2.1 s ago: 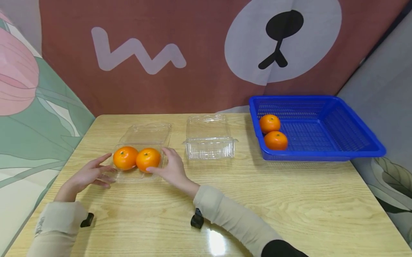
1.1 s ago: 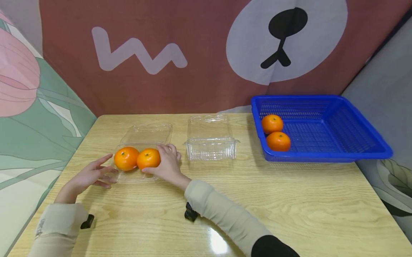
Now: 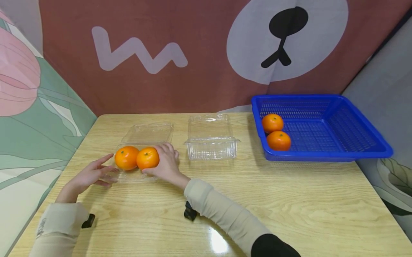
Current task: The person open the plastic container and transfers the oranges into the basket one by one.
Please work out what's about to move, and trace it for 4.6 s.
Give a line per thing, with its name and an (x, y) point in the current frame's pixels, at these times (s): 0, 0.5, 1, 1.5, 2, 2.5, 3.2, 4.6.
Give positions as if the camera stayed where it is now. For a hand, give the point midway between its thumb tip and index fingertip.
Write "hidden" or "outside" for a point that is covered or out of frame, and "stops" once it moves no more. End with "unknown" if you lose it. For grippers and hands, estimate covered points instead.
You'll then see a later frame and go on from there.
orange: (148, 158) (147, 156) (147, 154) (144, 152) (141, 151) (143, 150) (145, 148) (164, 134)
right hand: (148, 159) (146, 156) (147, 153) (143, 151) (141, 150) (142, 148) (143, 147) (162, 130)

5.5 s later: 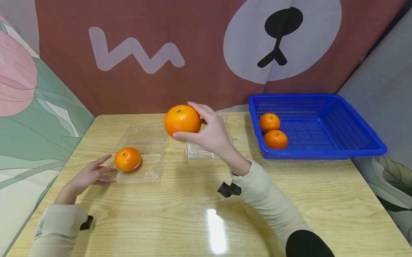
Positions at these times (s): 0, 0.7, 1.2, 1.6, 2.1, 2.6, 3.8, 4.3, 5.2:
orange: (182, 122) (204, 115) (217, 112) (229, 110) (249, 106) (262, 106) (292, 104) (299, 107) (302, 115)
right hand: (182, 118) (205, 110) (219, 107) (231, 104) (250, 101) (264, 100) (295, 98) (304, 102) (307, 109)

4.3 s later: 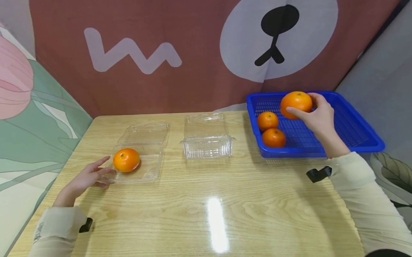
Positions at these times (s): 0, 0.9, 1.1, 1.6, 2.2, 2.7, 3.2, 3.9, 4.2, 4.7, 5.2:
orange: (296, 105) (300, 112) (300, 113) (298, 113) (293, 119) (291, 123) stops
right hand: (302, 99) (304, 107) (304, 108) (303, 110) (296, 116) (295, 120) (296, 121) (298, 115) (300, 113) (303, 110) (299, 109)

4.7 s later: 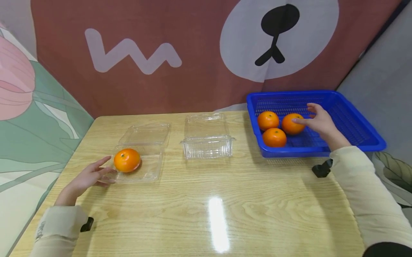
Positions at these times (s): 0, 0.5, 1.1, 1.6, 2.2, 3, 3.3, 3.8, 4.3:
right hand: (304, 110) (299, 109) (291, 106) (282, 105) (264, 106) (233, 108) (223, 111) (201, 119) (176, 132)

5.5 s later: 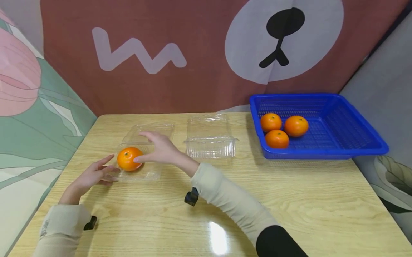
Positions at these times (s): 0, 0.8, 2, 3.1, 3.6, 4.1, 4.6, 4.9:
right hand: (136, 146) (131, 152) (130, 159) (131, 158) (130, 156) (128, 155) (128, 153) (129, 151)

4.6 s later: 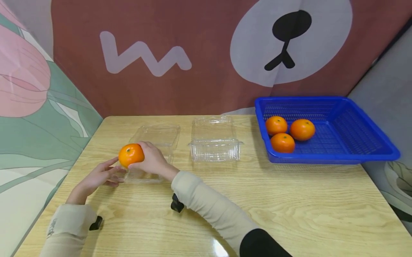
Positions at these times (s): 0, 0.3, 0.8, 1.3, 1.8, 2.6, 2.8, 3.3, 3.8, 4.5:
orange: (131, 156) (132, 154) (133, 150) (136, 147) (138, 145) (148, 141) (151, 140) (163, 137) (178, 135) (204, 130)
right hand: (132, 154) (133, 153) (134, 149) (136, 145) (140, 143) (150, 139) (153, 139) (165, 136) (180, 134) (207, 129)

